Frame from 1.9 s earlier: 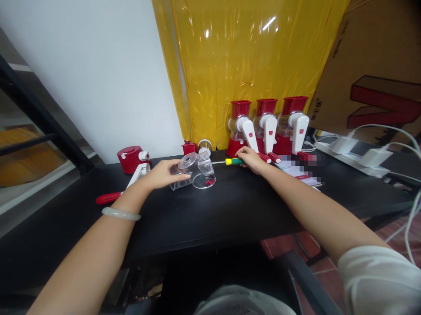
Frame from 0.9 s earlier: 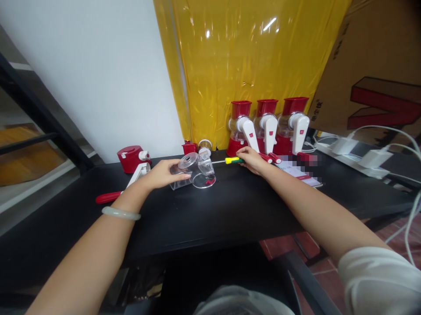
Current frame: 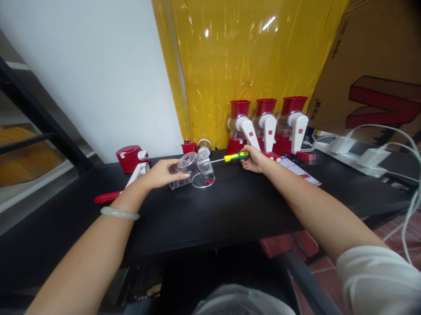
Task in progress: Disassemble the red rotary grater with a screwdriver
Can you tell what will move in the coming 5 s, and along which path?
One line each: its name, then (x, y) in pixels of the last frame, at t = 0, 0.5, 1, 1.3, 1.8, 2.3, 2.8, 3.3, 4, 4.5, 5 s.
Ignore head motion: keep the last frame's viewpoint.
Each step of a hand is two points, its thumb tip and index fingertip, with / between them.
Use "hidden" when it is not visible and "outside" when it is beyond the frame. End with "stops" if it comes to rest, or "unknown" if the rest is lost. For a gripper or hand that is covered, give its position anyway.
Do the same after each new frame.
right hand: (240, 151)/(243, 155) (239, 150)/(243, 156) (238, 151)/(242, 154) (240, 146)/(242, 155) (237, 149)/(242, 153) (240, 142)/(242, 153) (235, 147)/(239, 151) (237, 140)/(241, 151) (238, 145)/(240, 149) (235, 142)/(242, 150) (236, 145)/(241, 150)

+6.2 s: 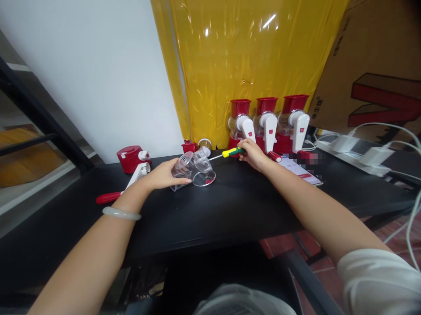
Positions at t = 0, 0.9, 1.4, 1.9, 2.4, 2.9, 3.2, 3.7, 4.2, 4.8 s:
right hand: (238, 146)/(240, 144) (237, 145)/(240, 144) (237, 143)/(240, 147) (239, 140)/(239, 145) (237, 146)/(239, 146) (237, 140)/(241, 149) (237, 145)/(240, 146) (239, 137)/(239, 146) (236, 144)/(240, 145) (237, 139)/(241, 147)

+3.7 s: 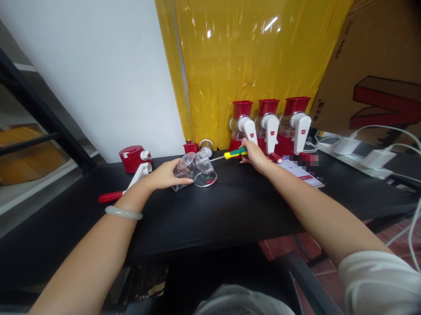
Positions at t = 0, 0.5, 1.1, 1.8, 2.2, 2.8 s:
right hand: (241, 138)/(241, 147) (238, 145)/(242, 146) (239, 140)/(242, 148) (241, 136)/(240, 148) (238, 146)/(241, 147) (240, 138)/(242, 146)

